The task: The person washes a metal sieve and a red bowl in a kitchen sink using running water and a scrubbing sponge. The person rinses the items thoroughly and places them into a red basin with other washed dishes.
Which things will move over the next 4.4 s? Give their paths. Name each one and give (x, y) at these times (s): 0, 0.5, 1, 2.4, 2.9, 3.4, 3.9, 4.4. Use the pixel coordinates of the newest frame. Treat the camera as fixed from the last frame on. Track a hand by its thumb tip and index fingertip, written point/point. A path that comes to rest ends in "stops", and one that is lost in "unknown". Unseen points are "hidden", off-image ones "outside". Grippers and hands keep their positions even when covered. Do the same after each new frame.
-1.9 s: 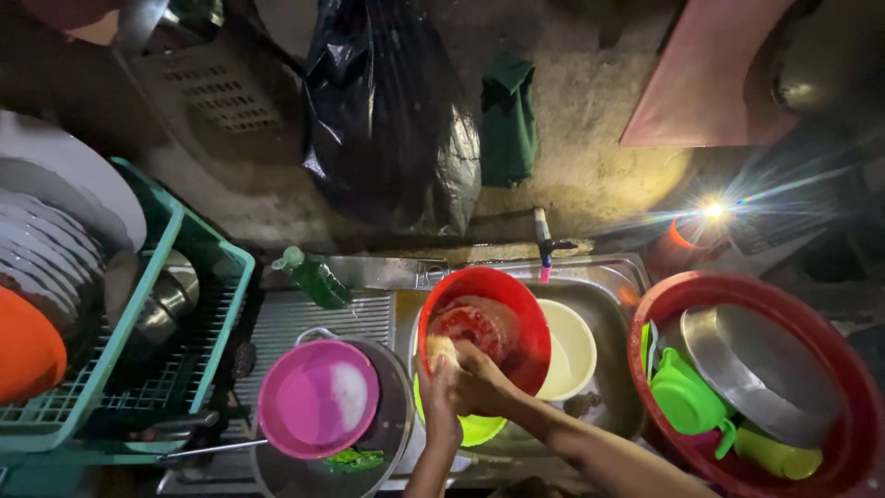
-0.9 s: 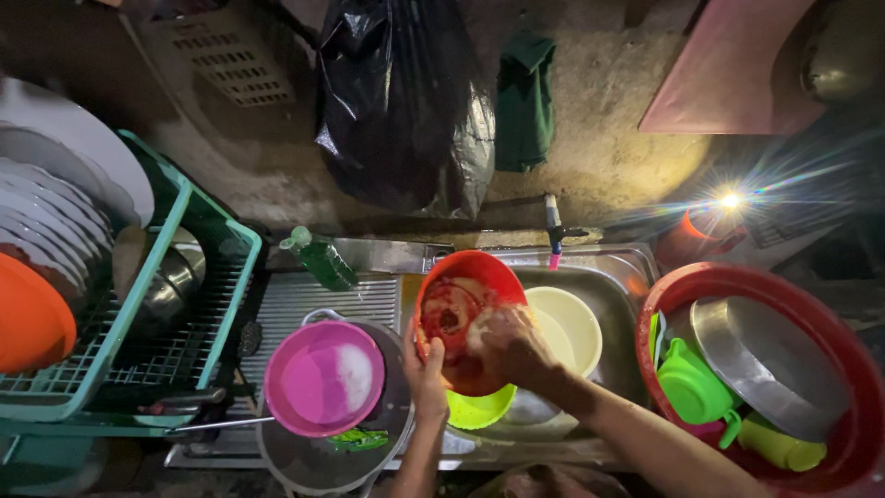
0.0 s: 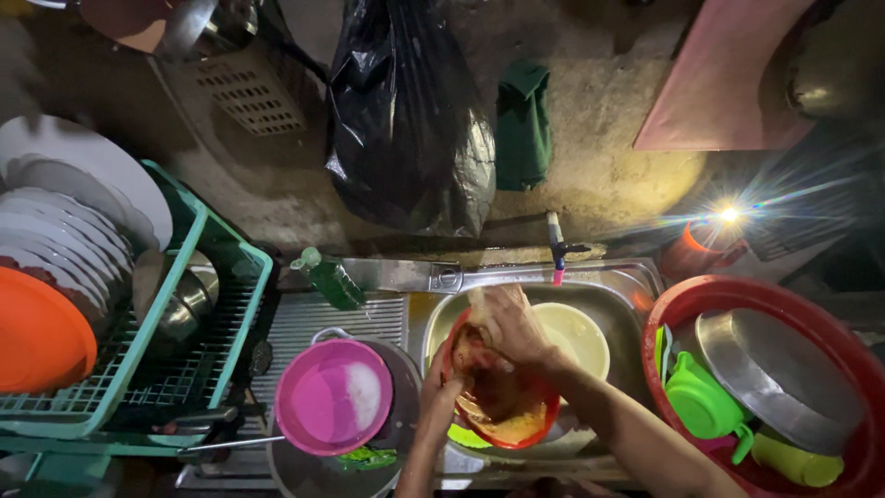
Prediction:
red plastic bowl: (501, 380) (495, 383) (497, 376) (482, 371) (499, 385) (478, 366) (487, 376) (501, 385)
soapy yellow sponge: (484, 306) (483, 309) (451, 330) (452, 313) (474, 312) (486, 306) (448, 319) (482, 314)
left hand: (466, 380)/(459, 323) (455, 386)/(450, 332) (453, 382)/(456, 344) (444, 377)/(441, 325) (460, 377)/(455, 332) (439, 382)/(431, 326) (447, 375)/(444, 329) (459, 382)/(455, 329)
right hand: (487, 322)/(476, 300) (483, 336)/(475, 302) (458, 355)/(438, 339) (456, 331)/(440, 315) (470, 336)/(466, 317) (479, 314)/(478, 289) (451, 340)/(441, 327) (473, 326)/(470, 312)

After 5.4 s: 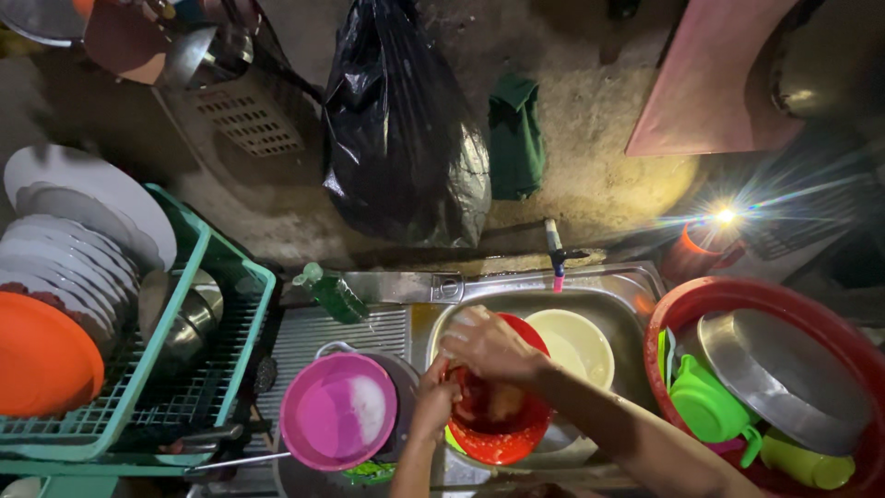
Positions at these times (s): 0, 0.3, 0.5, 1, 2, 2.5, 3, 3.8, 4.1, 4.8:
red plastic bowl: (498, 389) (497, 380) (514, 403) (482, 375) (505, 391) (485, 368) (494, 381) (502, 400) (507, 390) (512, 388)
soapy yellow sponge: (458, 332) (503, 323) (487, 331) (498, 321) (466, 331) (497, 317) (491, 319) (478, 328) (483, 325) (476, 329)
left hand: (458, 391)/(459, 344) (465, 389)/(446, 337) (472, 398)/(466, 348) (443, 391)/(435, 337) (467, 386)/(472, 351) (448, 385)/(443, 330) (454, 388)/(456, 334) stops
right hand: (463, 359)/(447, 346) (508, 315)/(500, 298) (483, 347)/(478, 337) (492, 307)/(488, 298) (465, 360)/(456, 350) (504, 309)/(498, 292) (484, 324)/(483, 312) (472, 344)/(464, 328) (479, 329)/(478, 316) (467, 355)/(472, 332)

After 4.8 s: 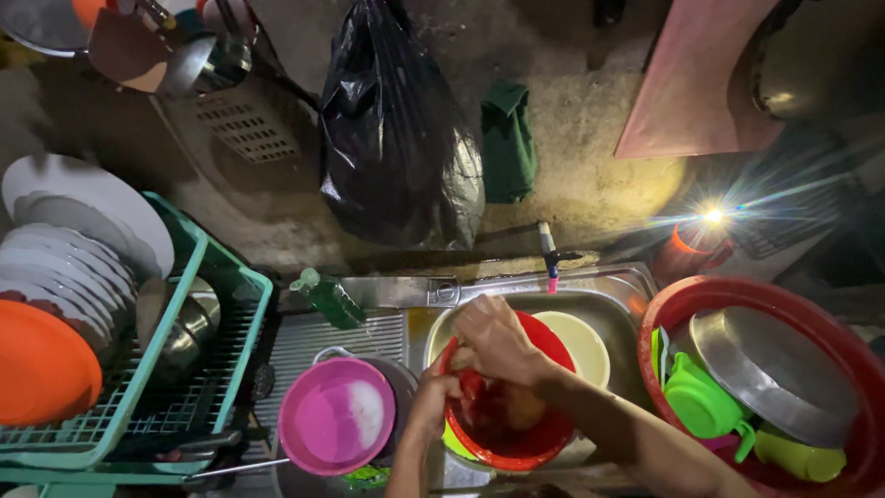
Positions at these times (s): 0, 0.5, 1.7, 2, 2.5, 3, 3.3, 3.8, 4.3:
red plastic bowl: (507, 390) (509, 391) (488, 365) (487, 362) (487, 364) (487, 370) (488, 367) (493, 376) (483, 370)
soapy yellow sponge: (472, 332) (472, 331) (456, 356) (455, 342) (454, 366) (468, 390) (489, 336) (453, 339) (456, 393)
left hand: (455, 393)/(456, 341) (453, 393)/(457, 339) (424, 364)/(450, 353) (428, 365)/(447, 351) (426, 360)/(448, 351) (431, 364)/(444, 348) (433, 367)/(445, 353) (431, 371)/(450, 359) (429, 371)/(437, 355)
right hand: (462, 358)/(467, 335) (461, 359)/(464, 327) (458, 372)/(450, 353) (460, 360)/(454, 337) (459, 388)/(447, 359) (476, 400)/(473, 389) (484, 363)/(473, 342) (463, 384)/(454, 360) (461, 417)/(453, 407)

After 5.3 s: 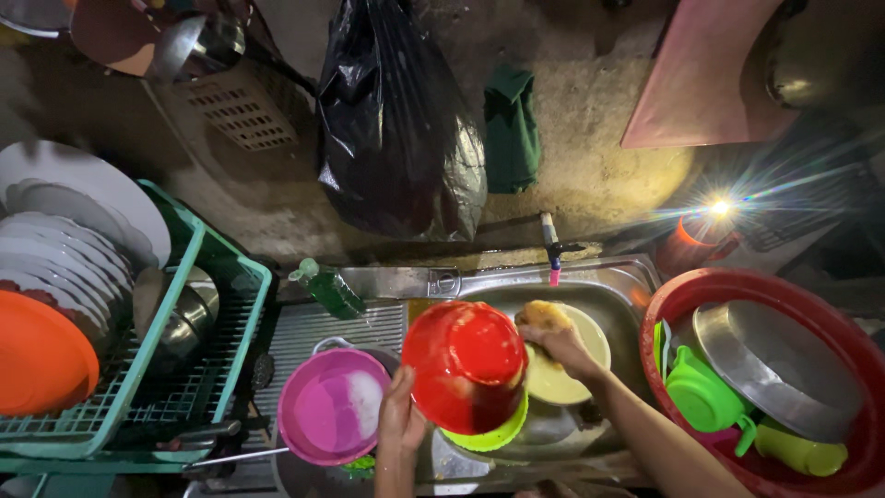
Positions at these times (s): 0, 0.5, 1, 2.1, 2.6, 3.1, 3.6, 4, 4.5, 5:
red plastic bowl: (465, 367) (486, 381) (485, 383) (458, 347) (495, 404) (470, 378) (456, 374) (480, 377) (485, 385) (473, 380)
soapy yellow sponge: (541, 317) (478, 312) (479, 311) (482, 345) (480, 330) (496, 344) (487, 355) (474, 345) (475, 327) (464, 349)
left hand: (410, 368)/(420, 358) (459, 360)/(467, 366) (460, 373)/(468, 354) (404, 349)/(419, 335) (463, 363)/(474, 355) (417, 359)/(432, 348) (405, 363)/(415, 349) (449, 364)/(458, 357) (464, 365)/(475, 357) (432, 353)/(448, 346)
right hand: (517, 323)/(511, 314) (472, 323)/(470, 296) (484, 316)/(479, 296) (480, 381)/(472, 363) (478, 334)/(469, 308) (503, 376)/(492, 358) (499, 393)/(488, 373) (469, 384)/(459, 360) (469, 353)/(467, 326) (456, 381)/(453, 351)

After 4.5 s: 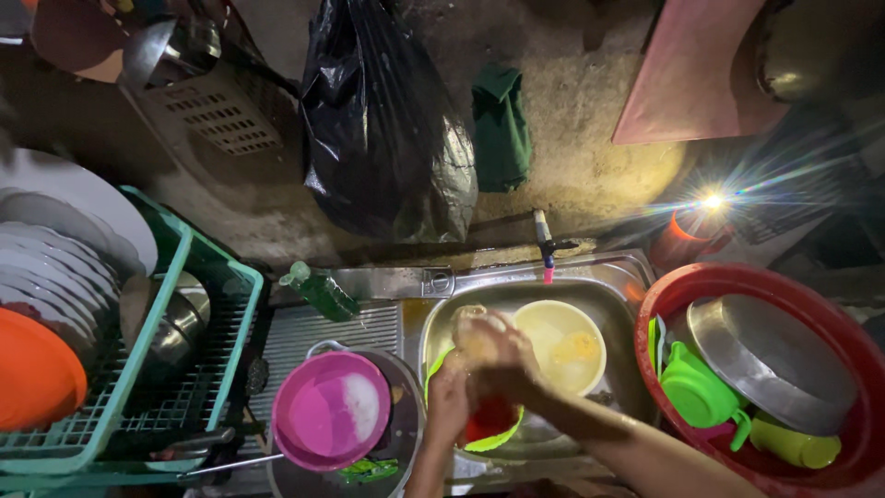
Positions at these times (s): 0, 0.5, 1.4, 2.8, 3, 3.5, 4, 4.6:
red plastic bowl: (484, 387) (472, 382) (474, 382) (449, 346) (457, 343) (480, 336) (489, 344) (487, 344)
soapy yellow sponge: (473, 329) (462, 352) (469, 345) (521, 356) (493, 376) (474, 361) (456, 342) (454, 345)
left hand: (463, 367)/(474, 359) (430, 356)/(446, 348) (435, 348)/(451, 344) (416, 354)/(424, 336) (432, 365)/(451, 350) (448, 358)/(458, 349) (450, 364)/(460, 352) (456, 369)/(444, 348)
right hand: (467, 356)/(465, 329) (454, 384)/(451, 354) (464, 382)/(461, 347) (498, 407)/(493, 392) (485, 379)/(484, 361) (478, 392)/(469, 373) (464, 378)/(462, 364) (462, 382)/(459, 365)

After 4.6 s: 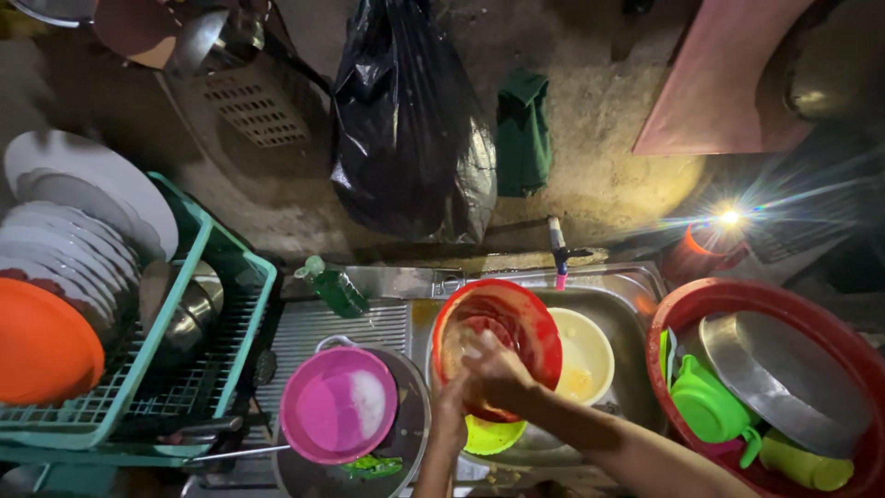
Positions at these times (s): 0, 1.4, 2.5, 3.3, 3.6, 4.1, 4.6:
red plastic bowl: (496, 350) (476, 335) (470, 343) (508, 370) (506, 375) (504, 387) (507, 389)
soapy yellow sponge: (463, 349) (463, 371) (472, 372) (475, 322) (458, 346) (463, 352) (493, 324)
left hand: (464, 373)/(452, 350) (447, 359)/(420, 333) (443, 362)/(419, 335) (471, 398)/(461, 351) (462, 396)/(455, 359) (470, 394)/(463, 355) (477, 409)/(452, 360)
right hand: (468, 386)/(467, 369) (462, 396)/(457, 384) (464, 407)/(470, 378) (474, 343)/(475, 328) (469, 362)/(461, 348) (470, 380)/(456, 354) (499, 336)/(479, 314)

